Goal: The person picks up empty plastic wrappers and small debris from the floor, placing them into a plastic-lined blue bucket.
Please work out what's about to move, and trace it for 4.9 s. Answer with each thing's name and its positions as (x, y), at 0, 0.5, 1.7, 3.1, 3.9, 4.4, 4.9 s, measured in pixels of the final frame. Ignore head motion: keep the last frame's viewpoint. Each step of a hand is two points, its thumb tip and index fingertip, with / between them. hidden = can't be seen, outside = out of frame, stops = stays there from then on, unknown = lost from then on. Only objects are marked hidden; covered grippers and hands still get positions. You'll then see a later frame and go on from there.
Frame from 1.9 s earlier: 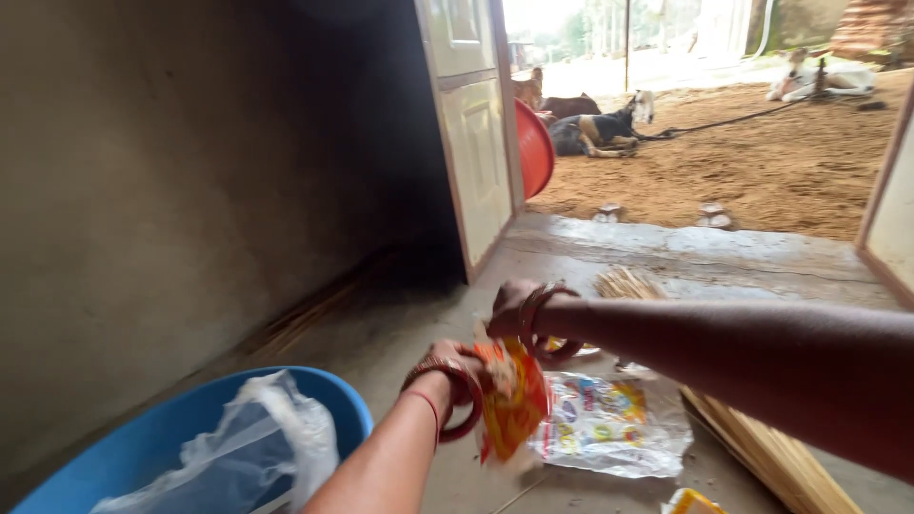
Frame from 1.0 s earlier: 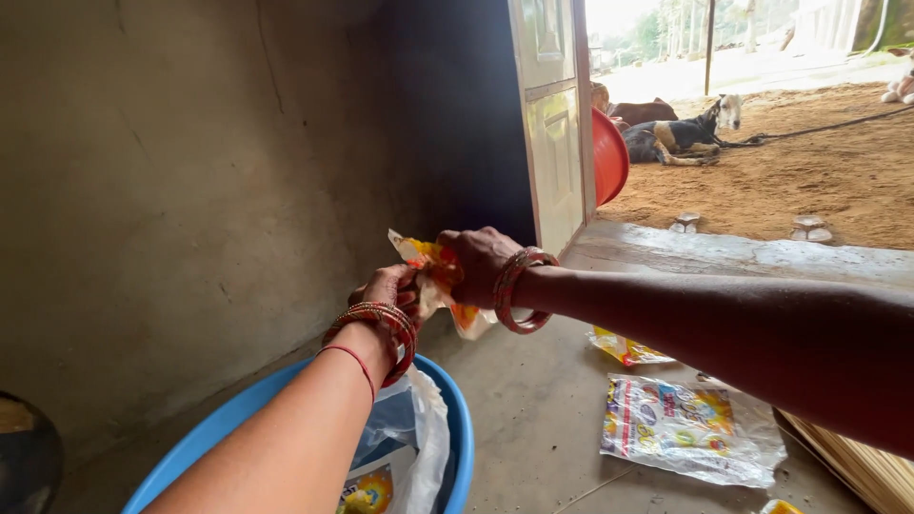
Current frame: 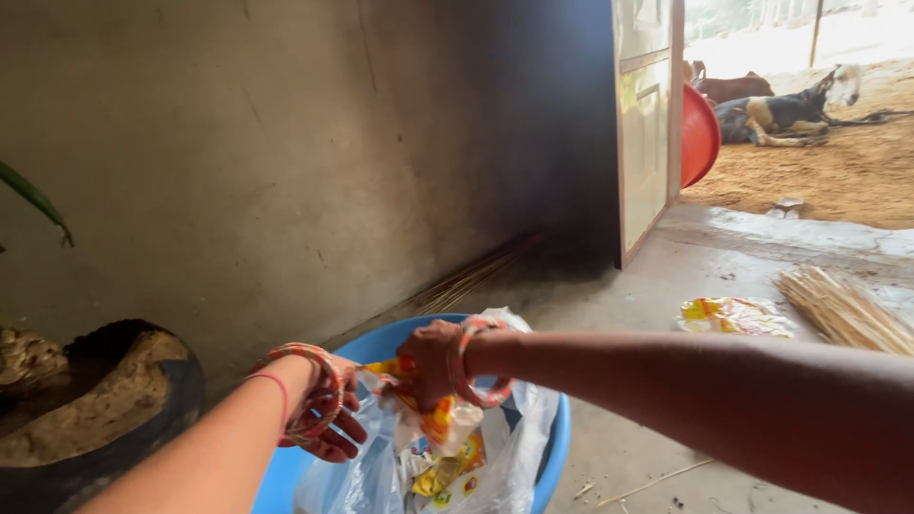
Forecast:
orange and yellow snack wrapper: (426, 404) (439, 454) (425, 435) (412, 430) (413, 418) (432, 427) (413, 417)
translucent plastic bag: (450, 435) (450, 435) (426, 445) (413, 447) (395, 435) stops
left hand: (362, 353)/(370, 391) (374, 381)/(364, 404) (360, 405)/(352, 413) (339, 407)/(326, 385) (418, 484)/(418, 475) stops
right hand: (424, 412)/(417, 370) (421, 452)/(411, 383) (419, 462)/(412, 450) (419, 499)/(412, 465) (457, 471)/(415, 441) (477, 488)/(439, 457) (438, 453)/(418, 428)

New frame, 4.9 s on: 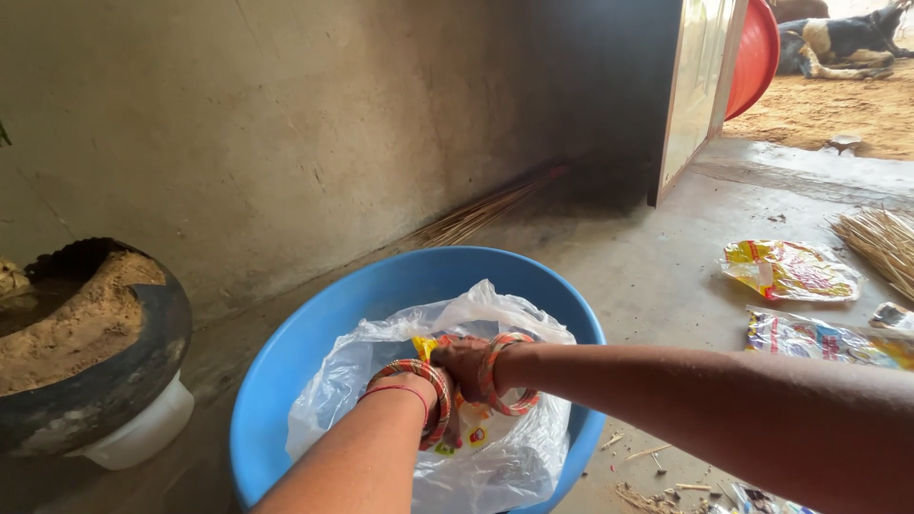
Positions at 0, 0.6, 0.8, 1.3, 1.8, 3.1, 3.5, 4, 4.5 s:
orange and yellow snack wrapper: (431, 357) (448, 368) (447, 363) (455, 403) stops
left hand: (443, 426)/(436, 414) (444, 439)/(434, 427) (444, 439)/(432, 425) (457, 387)/(447, 383) (553, 286)/(554, 299) (732, 474)/(727, 480) (703, 489)/(699, 492) (698, 486)/(694, 488) (690, 478)/(686, 480)
right hand: (458, 395)/(435, 368) (470, 428)/(461, 415) (470, 435)/(448, 412) (476, 391)/(470, 380) (580, 319)/(568, 330) (726, 492)/(717, 494) outside outside/(691, 511) outside/(706, 511)

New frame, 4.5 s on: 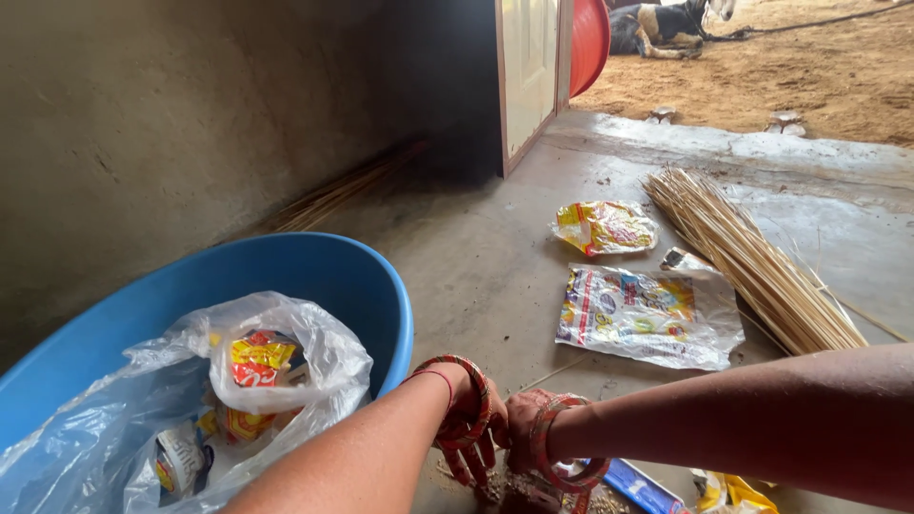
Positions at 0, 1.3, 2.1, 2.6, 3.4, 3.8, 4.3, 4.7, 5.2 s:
small silver and red wrapper: (528, 491) (281, 246) (172, 408) (203, 425) (241, 447) (241, 447) (241, 447) (241, 447) hidden
left hand: (495, 422)/(497, 424) (290, 247)/(309, 244) (151, 382)/(167, 384) (157, 380)/(167, 382) (177, 377)/(187, 372) (186, 376)/(199, 372) (214, 301)/(231, 294) (325, 250)/(331, 251) (468, 300)/(472, 305)
right hand: (520, 470)/(523, 446) (286, 243)/(309, 243) (205, 389)/(221, 369) (209, 405)/(211, 381) (193, 390)/(210, 367) (208, 418)/(209, 409) (216, 356)/(228, 321) (317, 303)/(324, 306) (505, 306)/(503, 306)

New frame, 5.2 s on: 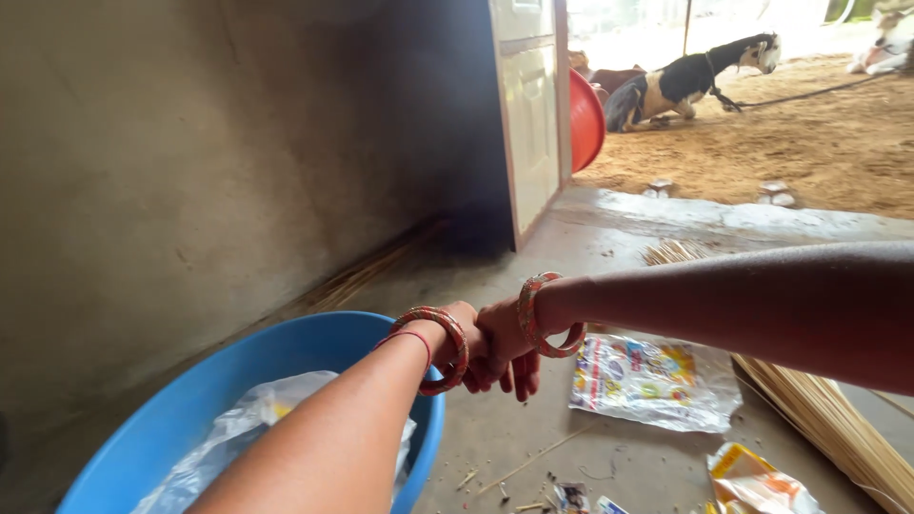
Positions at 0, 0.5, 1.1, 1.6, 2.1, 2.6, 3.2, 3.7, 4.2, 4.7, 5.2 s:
small dark foil wrapper: (571, 498) (571, 498) (571, 498) (571, 498) (568, 487) (565, 490) (553, 425) (464, 363) (270, 372) (257, 475) (284, 496)
left hand: (483, 363)/(487, 368) (531, 409)/(527, 421) (548, 470)/(536, 487) (557, 470)/(548, 483) (555, 469)/(549, 479) (539, 465)/(537, 471) (526, 434)/(521, 440) (444, 357)/(445, 365) (272, 334)/(277, 348) (209, 449)/(199, 474) (225, 477)/(218, 493)
right hand: (515, 367)/(514, 368) (564, 415)/(564, 411) (581, 483)/(581, 470) (584, 504)/(566, 470) (579, 507)/(572, 471) (573, 492)/(556, 474) (547, 400)/(546, 397) (450, 353)/(453, 356) (286, 348)/(296, 353) (273, 448)/(267, 438) (290, 487)/(293, 472)

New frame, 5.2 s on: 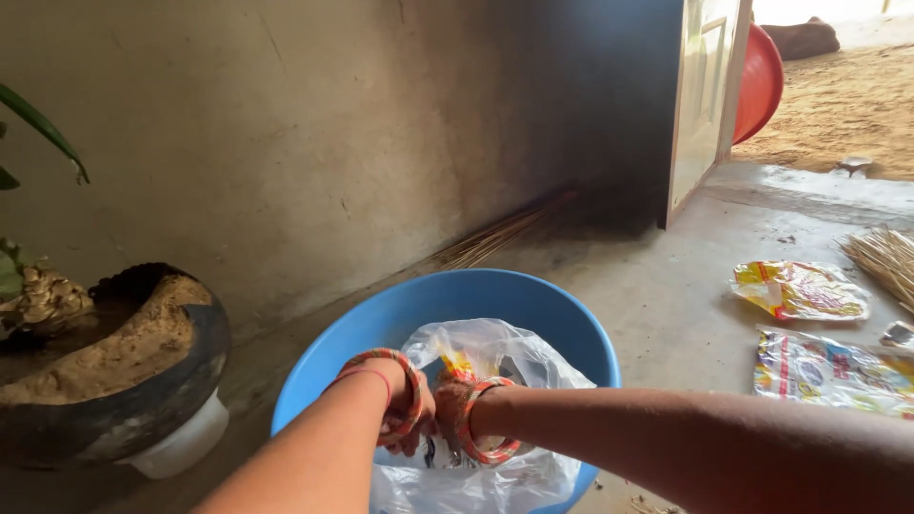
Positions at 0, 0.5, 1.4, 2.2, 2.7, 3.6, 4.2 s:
orange and yellow snack wrapper: (457, 371) (465, 401) (468, 409) (491, 424) (562, 411) stops
translucent plastic bag: (478, 421) (469, 418) (465, 422) (489, 428) (491, 413) (487, 434) (500, 417)
left hand: (419, 428)/(412, 441) (412, 438)/(410, 448) (434, 450)/(443, 454) (425, 461)/(410, 459) (441, 371)/(424, 325) (428, 368)/(399, 371) (480, 346)/(475, 337)
right hand: (446, 446)/(445, 432) (480, 480)/(478, 463) (484, 456)/(491, 441) (523, 442)/(488, 387) (489, 356)/(481, 312) (486, 345)/(514, 361) (481, 333)/(501, 343)

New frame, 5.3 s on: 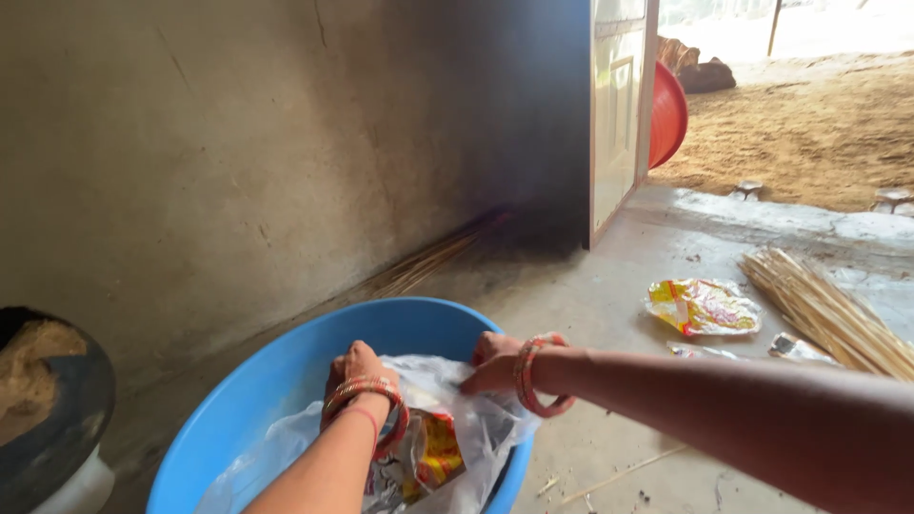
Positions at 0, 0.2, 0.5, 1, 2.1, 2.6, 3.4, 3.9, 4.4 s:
translucent plastic bag: (421, 435) (414, 431) (396, 452) (391, 457) (406, 428) (403, 430) (391, 428) (386, 427) (382, 420)
left hand: (381, 368)/(366, 358) (390, 364)/(371, 335) (431, 383)/(446, 336) (406, 364)/(402, 358) (458, 441)/(431, 438) (403, 451)/(391, 431) (389, 496)/(377, 474) (354, 450)/(346, 427) (331, 439)/(341, 416)
right hand: (462, 378)/(477, 364) (462, 344)/(467, 355) (439, 349)/(463, 355) (426, 390)/(436, 346) (486, 376)/(491, 379) (443, 439)/(413, 399) (435, 378)/(443, 367) (447, 449)/(464, 432) (414, 446)/(404, 402)

